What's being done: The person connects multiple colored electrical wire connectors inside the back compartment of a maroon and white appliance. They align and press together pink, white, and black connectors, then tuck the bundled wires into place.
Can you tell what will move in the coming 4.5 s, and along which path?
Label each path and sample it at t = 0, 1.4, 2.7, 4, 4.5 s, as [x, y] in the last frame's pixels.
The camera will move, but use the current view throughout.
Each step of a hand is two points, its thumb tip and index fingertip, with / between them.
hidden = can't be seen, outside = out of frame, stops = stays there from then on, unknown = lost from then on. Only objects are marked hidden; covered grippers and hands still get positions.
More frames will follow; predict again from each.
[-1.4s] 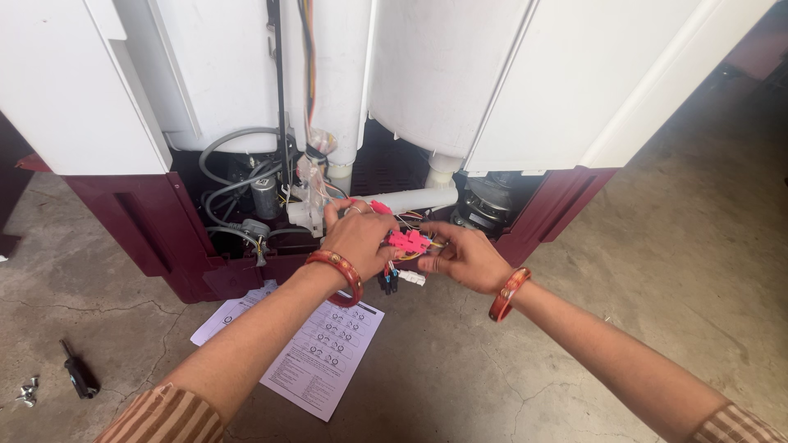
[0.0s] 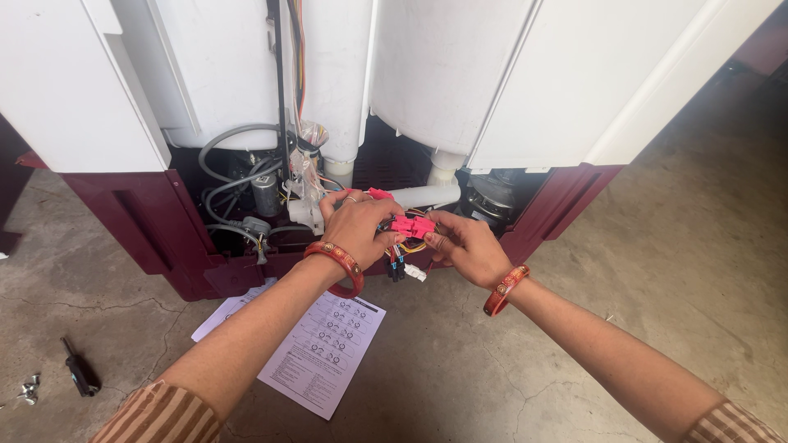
left hand: [401, 239]/[401, 219] [399, 238]/[400, 214] [402, 239]/[402, 218] [403, 212]/[392, 217] [402, 222]/[396, 209]
right hand: [427, 238]/[423, 221] [432, 219]/[425, 233] [429, 220]/[433, 240] [433, 230]/[424, 213] [438, 225]/[429, 206]

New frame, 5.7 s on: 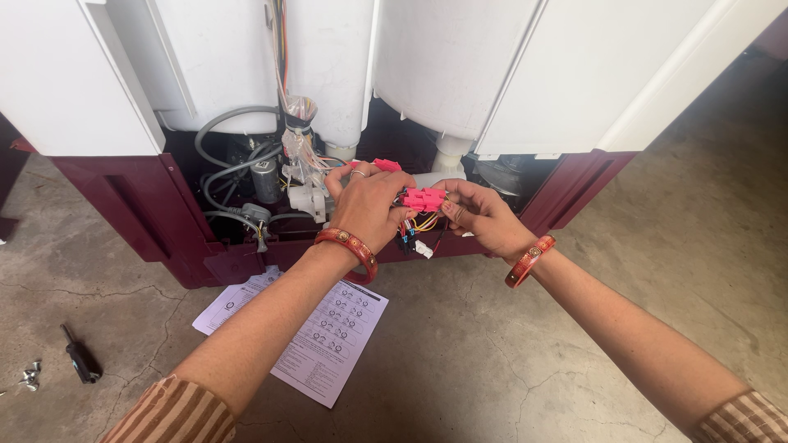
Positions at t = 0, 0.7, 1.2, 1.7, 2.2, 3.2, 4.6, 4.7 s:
pink wire connector: [424, 198] [421, 200] [420, 199] [425, 203] [433, 212] [428, 218] [381, 214] [380, 217]
multicolored wire bundle with plastic wrap: [298, 128] [296, 128] [300, 129] [308, 128] [309, 131] [318, 131] [313, 120] [308, 125]
left hand: [413, 213]/[411, 191] [411, 214]/[410, 191] [412, 213]/[409, 196] [412, 219]/[408, 195] [423, 229]/[419, 207] [419, 231]/[416, 210] [341, 231]/[361, 198] [344, 227]/[361, 198]
right hand: [442, 204]/[429, 192] [439, 207]/[425, 199] [434, 202]/[419, 201] [431, 218]/[427, 197] [432, 232]/[429, 197] [430, 232]/[424, 206] [460, 213]/[451, 193] [459, 216]/[451, 194]

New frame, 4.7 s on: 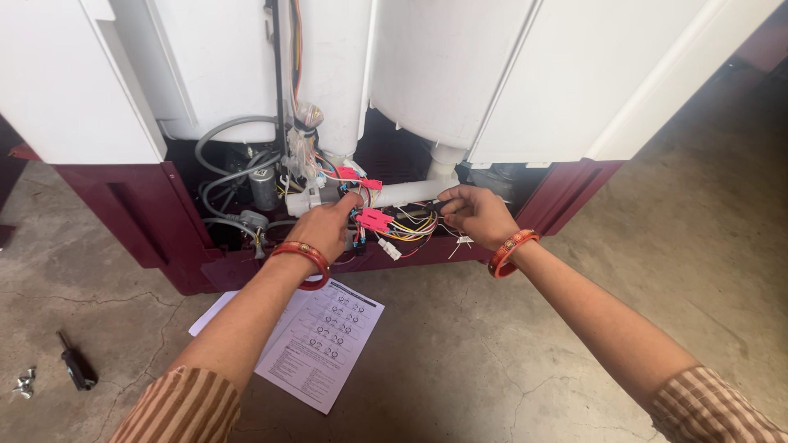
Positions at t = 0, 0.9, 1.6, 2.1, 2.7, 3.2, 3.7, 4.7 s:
pink wire connector: [373, 220] [377, 249] stops
white wire connector: [353, 169] [353, 169] [337, 212] [367, 195] [380, 190] [399, 184] [401, 184] [381, 198]
multicolored wire bundle with plastic wrap: [304, 133] [323, 157] [338, 148] [339, 161] [342, 156] [363, 142] [358, 146] [346, 148]
left hand: [338, 231]/[356, 203] [306, 206]/[300, 184] [332, 196]/[336, 197] [338, 217]/[347, 182] [353, 192]/[357, 174] [319, 192]/[307, 181] [390, 178]/[370, 169] [376, 193]/[359, 162]
right hand: [449, 220]/[442, 200] [396, 227]/[398, 200] [353, 223]/[366, 191] [401, 185]/[397, 170] [381, 209]/[375, 178] [392, 193]/[396, 177] [397, 193]/[402, 173] [396, 220]/[387, 191]

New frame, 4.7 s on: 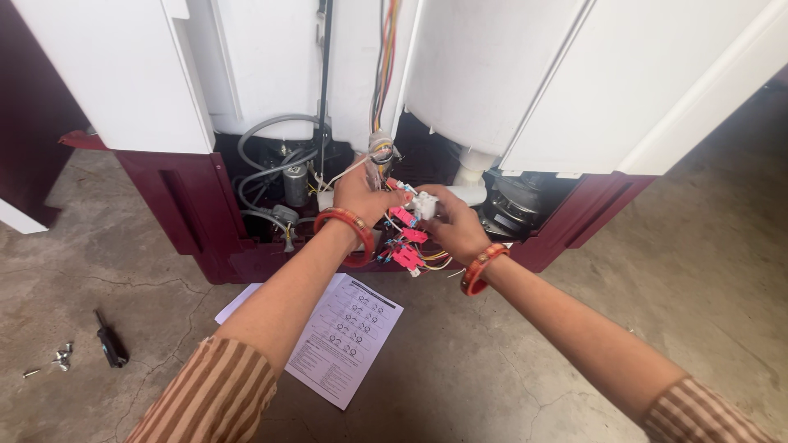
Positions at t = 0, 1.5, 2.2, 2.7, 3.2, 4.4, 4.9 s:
white wire connector: [422, 204] [433, 194] [432, 196] [433, 190] [449, 193] [467, 191] [465, 190]
multicolored wire bundle with plastic wrap: [380, 153] [394, 142] [396, 143] [391, 143] [402, 137] [411, 138] [391, 118]
left hand: [407, 197]/[392, 167] [422, 172]/[395, 159] [424, 179]/[387, 166] [419, 171]/[392, 157] [433, 174]/[378, 132] [403, 171]/[357, 155] [429, 185]/[439, 178]
right hand: [424, 224]/[417, 196] [438, 208]/[441, 196] [439, 212]/[439, 192] [441, 196]/[424, 190] [442, 204]/[439, 197] [435, 194]/[452, 198] [435, 195]/[443, 174]

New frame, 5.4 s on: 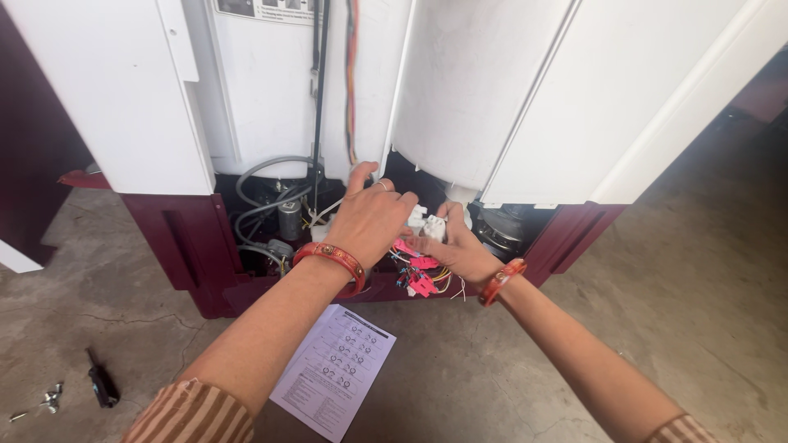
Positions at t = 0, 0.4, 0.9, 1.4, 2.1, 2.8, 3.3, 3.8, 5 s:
white wire connector: [427, 224] [419, 232] [418, 232] [417, 233] [417, 231] [418, 220] [419, 205] [422, 199] [415, 203]
multicolored wire bundle with plastic wrap: [362, 175] [363, 179] [359, 181] [359, 180] [360, 180] [355, 175] [338, 185] [323, 181] [345, 172]
left hand: [405, 230]/[402, 212] [399, 251]/[404, 232] [396, 237]/[407, 222] [390, 229]/[402, 220] [391, 221]/[405, 218] [403, 216]/[396, 207] [406, 207]/[397, 200] [398, 205]/[396, 191] [402, 203]/[410, 197]
right hand: [415, 238]/[437, 219] [432, 241]/[426, 226] [429, 252]/[427, 225] [423, 250]/[426, 227] [428, 244]/[418, 224] [433, 230]/[418, 219] [437, 202]/[421, 204] [432, 209]/[425, 192] [426, 190]/[426, 215]

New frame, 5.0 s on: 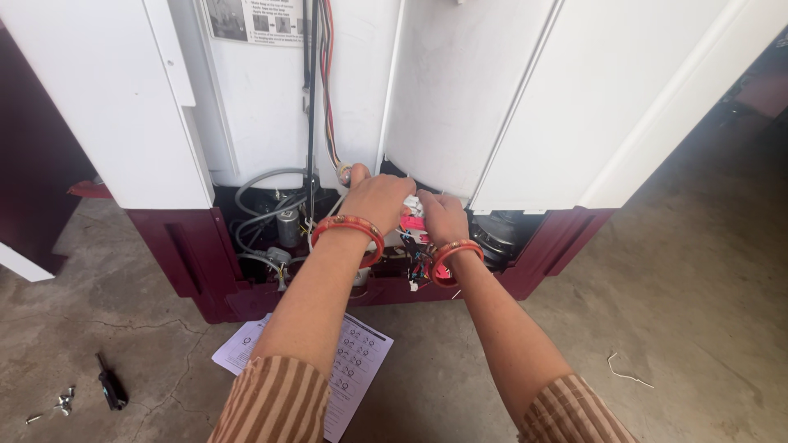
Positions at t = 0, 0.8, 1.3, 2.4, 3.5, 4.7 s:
white wire connector: [412, 204] [416, 197] [413, 203] [426, 205] [413, 202] [428, 202]
left hand: [400, 204]/[407, 198] [404, 202]/[404, 195] [397, 205]/[407, 198] [411, 209]/[424, 200] [398, 208]/[411, 193] [421, 213]/[422, 193]
right hand: [423, 191]/[424, 215] [428, 166]/[432, 208] [423, 179]/[422, 214] [440, 172]/[427, 213] [426, 176]/[435, 199] [445, 182]/[446, 208]

